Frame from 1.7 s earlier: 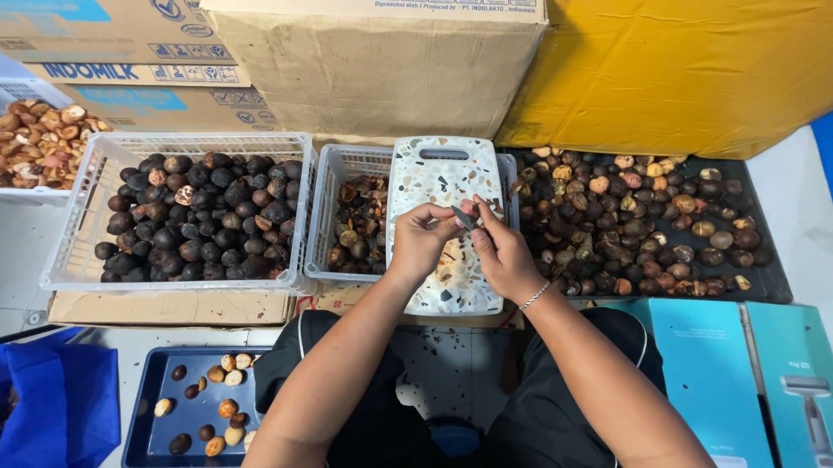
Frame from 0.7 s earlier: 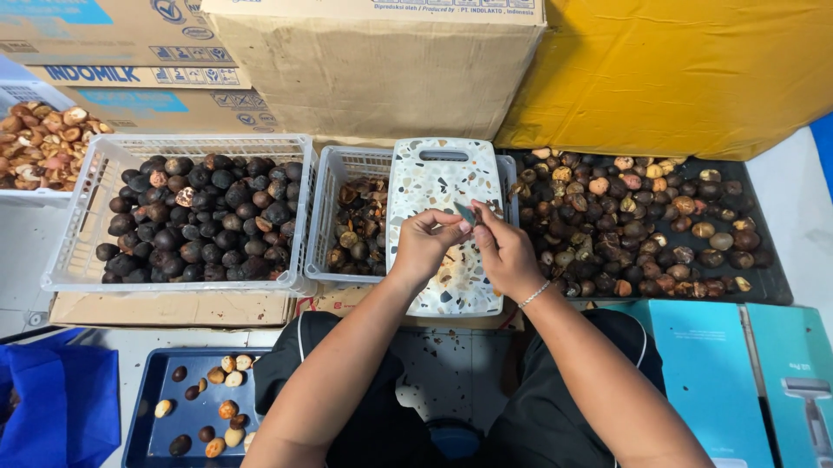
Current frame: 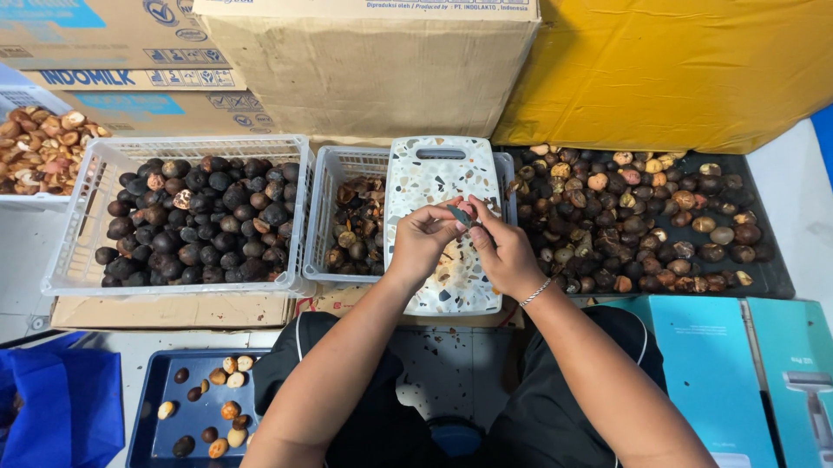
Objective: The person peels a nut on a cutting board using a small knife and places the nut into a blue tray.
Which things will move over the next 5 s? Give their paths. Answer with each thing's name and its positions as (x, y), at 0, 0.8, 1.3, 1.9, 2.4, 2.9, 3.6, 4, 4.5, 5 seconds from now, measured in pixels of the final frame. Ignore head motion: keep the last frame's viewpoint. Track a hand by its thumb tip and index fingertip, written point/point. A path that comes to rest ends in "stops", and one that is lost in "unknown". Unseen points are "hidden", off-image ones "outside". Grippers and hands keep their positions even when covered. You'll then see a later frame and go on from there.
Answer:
small knife with teal handle: (471, 225) (472, 225) (473, 223) (471, 226) (481, 216) (483, 216) (473, 225) (470, 226) (515, 235) (510, 242)
pinkish-red nut: (463, 212) (465, 211) (467, 209) (465, 210) (468, 221) (470, 221) (463, 215) (462, 215) (455, 211) (374, 224)
left hand: (466, 223)/(461, 214) (468, 224)/(461, 201) (469, 222)/(461, 196) (459, 221)/(459, 196) (464, 222)/(465, 202) (464, 222)/(467, 202) (460, 218)/(463, 200) (458, 219)/(462, 201) (446, 216)/(455, 194) (364, 212)/(370, 203)
right hand: (479, 231)/(474, 201) (477, 232)/(473, 199) (481, 229)/(474, 196) (479, 232)/(474, 196) (482, 219)/(476, 200) (487, 217)/(478, 197) (476, 230)/(467, 207) (470, 226)/(464, 209) (511, 204)/(527, 183) (499, 212)/(512, 196)

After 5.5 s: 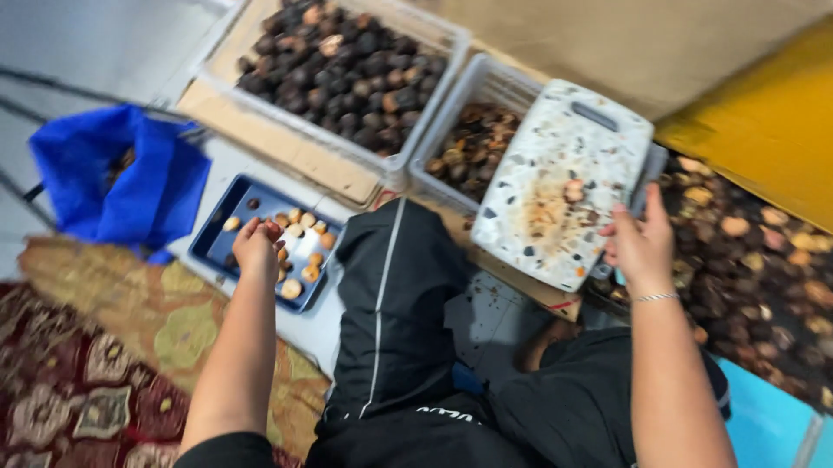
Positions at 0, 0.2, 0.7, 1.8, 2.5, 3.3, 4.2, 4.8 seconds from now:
small knife with teal handle: (630, 237) (622, 233) (646, 214) (632, 200) (625, 203) (627, 196) (634, 200) (617, 201)
pinkish-red nut: (271, 230) (259, 251) (285, 247) stops
partly shelled brown and pink nut: (574, 190) (574, 190) (574, 190) (611, 169) (613, 175) (610, 190) (607, 171) (610, 185)
left hand: (262, 225)/(256, 219) (247, 236)/(246, 228) (465, 143)/(491, 125) (616, 173)/(608, 162) (608, 182)/(616, 164) (606, 191)/(618, 176) (603, 181)/(614, 159) (620, 184)/(624, 179)
right hand: (618, 208)/(650, 190) (617, 207)/(657, 187) (641, 217)/(662, 191) (631, 207)/(654, 171) (626, 212)/(634, 172) (627, 204)/(629, 174) (634, 210)/(647, 174) (619, 211)/(627, 173)

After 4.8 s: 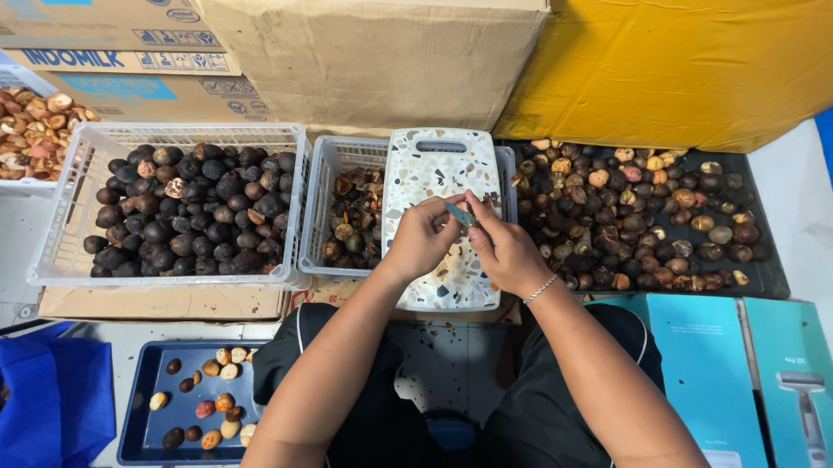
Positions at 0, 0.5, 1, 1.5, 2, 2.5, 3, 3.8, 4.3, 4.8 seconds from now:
small knife with teal handle: (471, 222) (472, 219) (484, 216) (495, 218) (475, 219) (484, 210) (504, 220) (479, 222) (484, 212) (474, 219)
left hand: (463, 210)/(467, 202) (462, 218)/(467, 212) (471, 220)/(478, 198) (462, 208)/(456, 195) (465, 213)/(464, 202) (467, 214)/(465, 206) (456, 210)/(455, 190) (470, 223)/(460, 190) (472, 234)/(467, 204) (465, 217)/(464, 192)
right hand: (476, 230)/(467, 196) (477, 228)/(470, 198) (489, 222)/(480, 198) (497, 214)/(502, 181) (479, 225)/(472, 193) (484, 216)/(481, 195) (497, 219)/(504, 179) (485, 233)/(480, 198) (487, 219)/(480, 195) (482, 228)/(472, 200)

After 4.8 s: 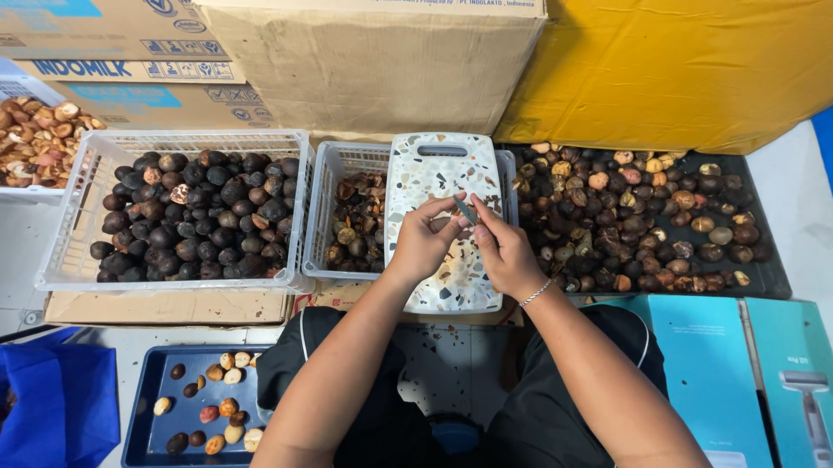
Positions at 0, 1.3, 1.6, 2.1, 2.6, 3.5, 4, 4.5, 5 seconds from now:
small knife with teal handle: (475, 221) (491, 205) (495, 206) (479, 225) stops
partly shelled brown and pink nut: (462, 214) (456, 214) (450, 201) (463, 212) stops
left hand: (466, 220)/(465, 195) (467, 220)/(459, 199) (446, 202)/(456, 184) (465, 214)/(463, 194) (468, 216)/(466, 196) (456, 210)/(461, 194) (452, 212)/(461, 199) (461, 215)/(463, 197) (459, 215)/(461, 199)
right hand: (483, 230)/(473, 202) (494, 215)/(486, 196) (499, 213)/(490, 186) (484, 234)/(475, 203) (485, 235)/(473, 204) (481, 231)/(474, 196) stops

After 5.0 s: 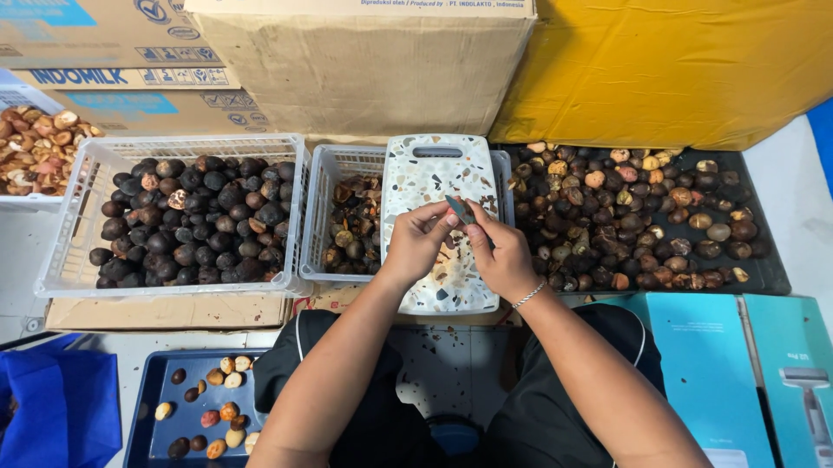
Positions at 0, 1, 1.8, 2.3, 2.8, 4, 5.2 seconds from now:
small knife with teal handle: (471, 222) (470, 222) (479, 218) (493, 214) (469, 224) (472, 235) (470, 226)
partly shelled brown and pink nut: (456, 213) (456, 219) (465, 215) (447, 202) (454, 210) (435, 223) (463, 226)
left hand: (454, 216)/(456, 200) (457, 217)/(458, 205) (466, 222)/(470, 209) (443, 207)/(443, 187) (457, 216)/(453, 197) (441, 234)/(435, 223) (464, 229)/(466, 237)
right hand: (474, 229)/(468, 202) (474, 232)/(469, 202) (477, 217)/(463, 215) (494, 210)/(485, 191) (474, 233)/(466, 205) (475, 239)/(464, 204) (474, 234)/(460, 214)

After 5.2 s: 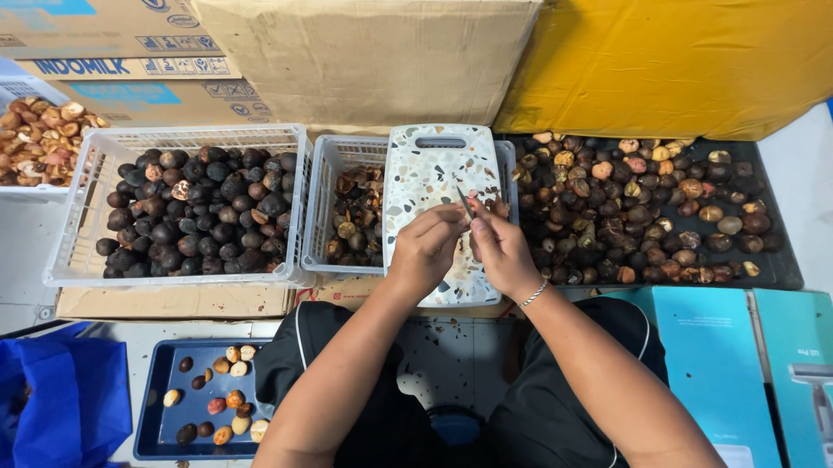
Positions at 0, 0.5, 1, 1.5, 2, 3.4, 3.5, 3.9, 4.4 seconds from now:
small knife with teal handle: (472, 217) (476, 214) (473, 219) (496, 206) (507, 219) (462, 257) (461, 258) (511, 251) (512, 225)
partly shelled brown and pink nut: (463, 217) (466, 214) (455, 214) (465, 229) (413, 208) hidden hidden hidden hidden
left hand: (465, 220)/(467, 228) (464, 222)/(464, 224) (456, 218)/(447, 207) (460, 226)/(469, 212) (406, 209)/(411, 189) (338, 209)/(339, 185) (411, 190)/(421, 170) (385, 157)/(385, 148) (358, 211)/(359, 203)
right hand: (476, 225)/(462, 205) (480, 218)/(464, 201) (476, 224)/(463, 206) (496, 212)/(482, 190) (505, 205)/(506, 177) (462, 275)/(459, 248) (460, 275)/(455, 252) (510, 263)/(509, 264) (508, 231)/(515, 222)

